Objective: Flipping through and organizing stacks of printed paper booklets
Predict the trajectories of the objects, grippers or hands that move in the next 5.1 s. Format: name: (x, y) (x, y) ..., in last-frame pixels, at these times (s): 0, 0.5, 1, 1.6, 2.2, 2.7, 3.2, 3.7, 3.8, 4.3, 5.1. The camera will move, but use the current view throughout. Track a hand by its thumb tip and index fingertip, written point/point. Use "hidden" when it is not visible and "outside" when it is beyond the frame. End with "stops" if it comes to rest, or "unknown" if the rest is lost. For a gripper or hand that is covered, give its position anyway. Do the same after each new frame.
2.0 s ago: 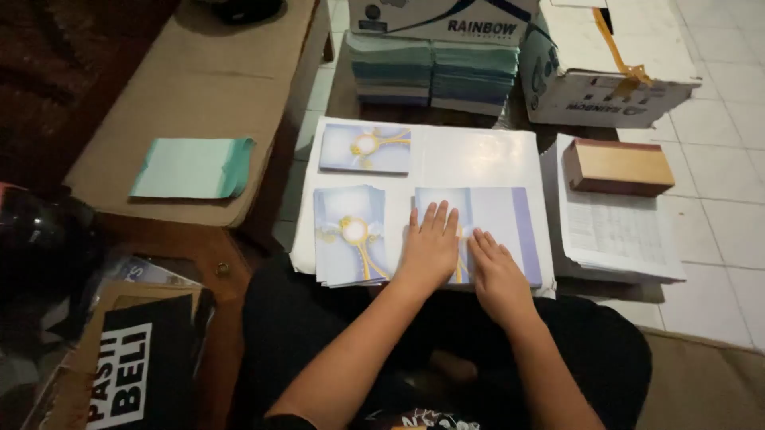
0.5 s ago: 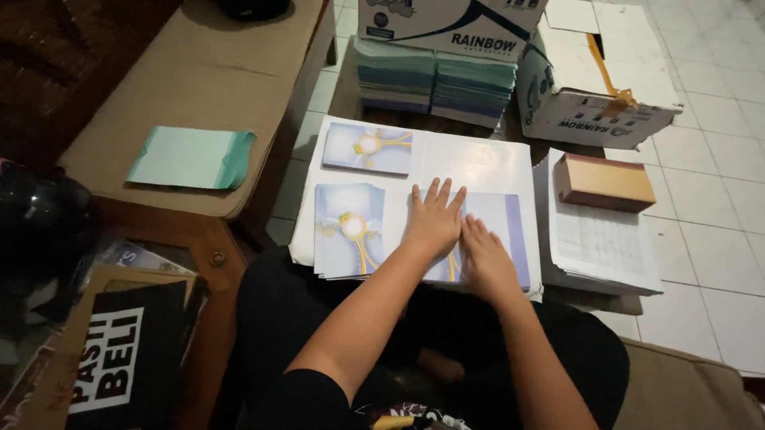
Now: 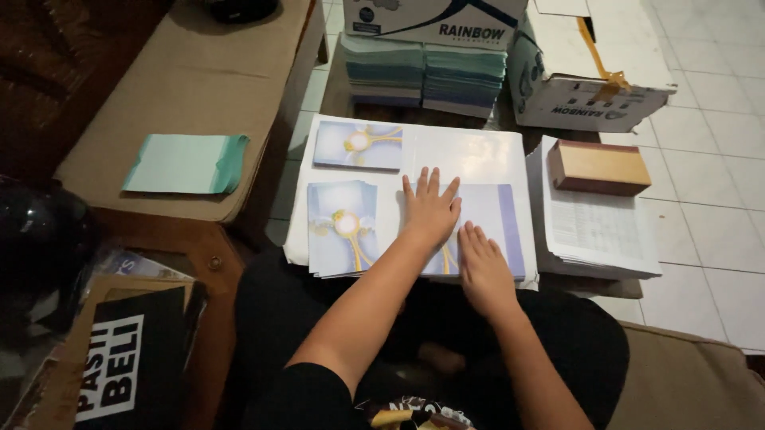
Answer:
lavender booklet sheet with gold design: (432, 229) (431, 231) (429, 239) (344, 230) stops
lavender booklet sheet with gold design: (490, 227) (490, 227) (490, 227) (490, 227) (490, 227) (473, 234) (465, 230) (453, 228) stops
left hand: (459, 200)/(456, 182) (455, 260)/(459, 230) (437, 281)/(457, 257) (375, 281)/(375, 246) (463, 239)/(463, 208) (461, 237)/(459, 206) (456, 236)/(456, 207) (448, 215)/(459, 209) (448, 219)/(457, 210) (448, 211)/(460, 207) (440, 217)/(449, 208)
right hand: (465, 265)/(460, 230) (462, 256)/(461, 214) (468, 235)/(458, 207) (469, 235)/(460, 208) (472, 237)/(468, 213) (496, 242)/(521, 232) (487, 246)/(492, 220) (462, 264)/(458, 223) (459, 266)/(456, 224) (449, 263)/(462, 222) (448, 260)/(458, 221)

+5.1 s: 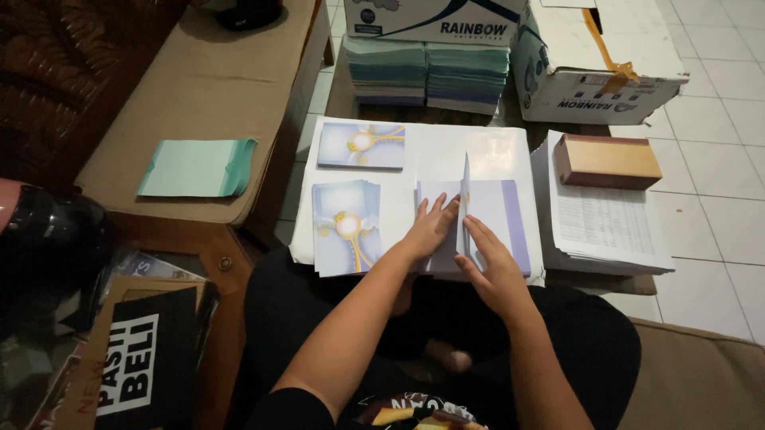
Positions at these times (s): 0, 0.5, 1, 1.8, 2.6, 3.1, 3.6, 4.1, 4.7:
lavender booklet sheet with gold design: (458, 222) (456, 221) (466, 223) (448, 220) (436, 226) stops
left hand: (447, 213)/(456, 204) (452, 212)/(465, 205) (474, 235)/(467, 207) (457, 240)/(455, 204) (447, 231)/(445, 208) (448, 232)/(448, 204) (453, 232)/(448, 201) (451, 211)/(464, 185) (452, 208)/(456, 180)
right hand: (454, 255)/(464, 217) (479, 248)/(479, 214) (491, 234)/(511, 212) (483, 242)/(465, 230) (470, 255)/(460, 224) (465, 224)/(454, 196) (464, 228)/(458, 202) (472, 264)/(463, 231) (467, 240)/(463, 211)

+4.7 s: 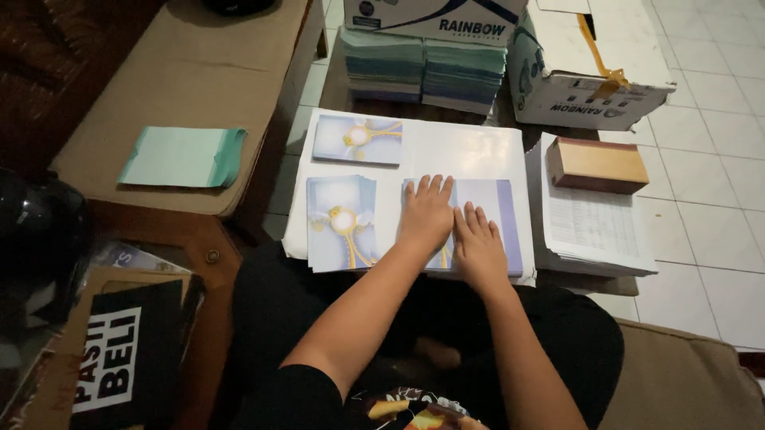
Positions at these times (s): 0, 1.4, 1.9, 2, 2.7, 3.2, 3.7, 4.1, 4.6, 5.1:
lavender booklet sheet with gold design: (428, 223) (428, 223) (429, 223) (429, 224) (432, 224) (433, 225) (415, 217) (344, 222) stops
left hand: (446, 207)/(450, 179) (447, 207)/(454, 182) (443, 206)/(452, 182) (443, 206)/(453, 182) (446, 205)/(452, 183) (459, 273)/(465, 235) (420, 256)/(439, 231) (373, 263)/(380, 236) (468, 238)/(468, 212) (464, 236)/(460, 205)
right hand: (459, 239)/(455, 210) (461, 236)/(455, 207) (462, 245)/(458, 215) (463, 248)/(459, 218) (465, 236)/(459, 207) (469, 235)/(460, 207) (469, 235)/(463, 206) (467, 234)/(464, 206) (471, 237)/(472, 208) (487, 235)/(522, 224)

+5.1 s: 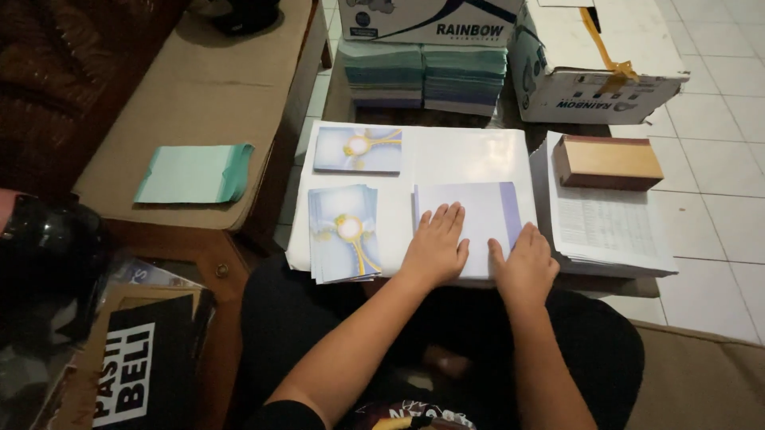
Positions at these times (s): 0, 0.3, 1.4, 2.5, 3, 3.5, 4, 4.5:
lavender booklet sheet with gold design: (470, 231) (467, 229) (469, 229) (448, 228) (454, 221) (457, 223) (454, 224) (428, 227)
left hand: (467, 242)/(462, 211) (467, 242)/(461, 212) (464, 242)/(461, 215) (447, 223)/(460, 211) (446, 215)/(453, 212) (454, 215)/(459, 210) (447, 212)/(457, 206) (446, 213)/(437, 181)
right hand: (492, 240)/(528, 227) (495, 242)/(524, 234) (501, 242)/(527, 230) (466, 256)/(458, 237) (478, 242)/(469, 223) (474, 241)/(467, 218) (470, 241)/(464, 221) (462, 238)/(453, 230)

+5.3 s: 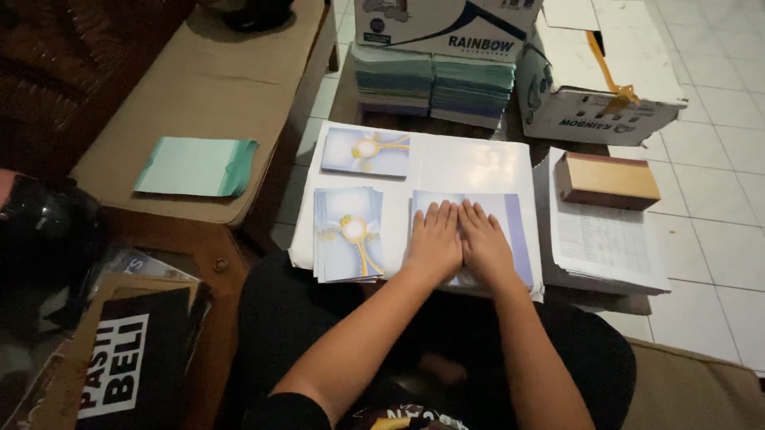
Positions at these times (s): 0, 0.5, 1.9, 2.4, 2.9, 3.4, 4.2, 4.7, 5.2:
lavender booklet sheet with gold design: (439, 238) (438, 238) (438, 251) (383, 235) (355, 237) stops
lavender booklet sheet with gold design: (497, 238) (497, 238) (497, 238) (497, 238) (497, 238) (486, 242) (475, 235) (469, 232) (461, 229)
left hand: (458, 235)/(455, 207) (464, 212)/(466, 192) (469, 311)/(469, 246) (392, 275)/(408, 244) (462, 274)/(456, 234) (477, 244)/(470, 216) (467, 238)/(471, 222) (462, 230)/(473, 218) (450, 229)/(447, 217)
right hand: (462, 236)/(458, 207) (468, 261)/(464, 228) (477, 249)/(472, 217) (475, 252)/(467, 222) (476, 250)/(473, 224) (496, 250)/(508, 235) (494, 260)/(494, 229) (471, 269)/(470, 234) (480, 254)/(473, 229)

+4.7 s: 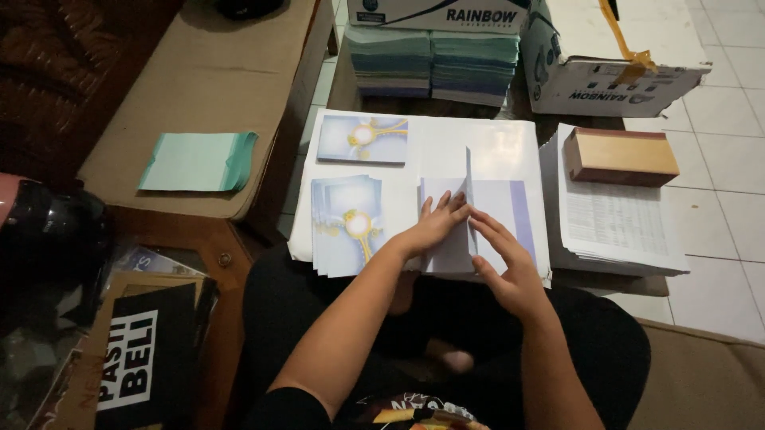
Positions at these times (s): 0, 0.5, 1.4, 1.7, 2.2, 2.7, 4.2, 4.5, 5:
lavender booklet sheet with gold design: (461, 221) (456, 217) (438, 224) (440, 225) (435, 228) (435, 226) (441, 229) (430, 239) (347, 226)
left hand: (466, 214)/(478, 202) (454, 214)/(451, 201) (458, 222)/(457, 195) (458, 219)/(456, 192) (462, 201)/(466, 178) (460, 200)/(459, 175) (477, 267)/(481, 235) (431, 282)/(464, 255) (379, 270)/(386, 235)
right hand: (471, 257)/(470, 221) (483, 240)/(475, 214) (473, 238)/(460, 210) (471, 208)/(458, 180) (477, 264)/(469, 229) (469, 216)/(464, 183) (481, 260)/(484, 230) stops

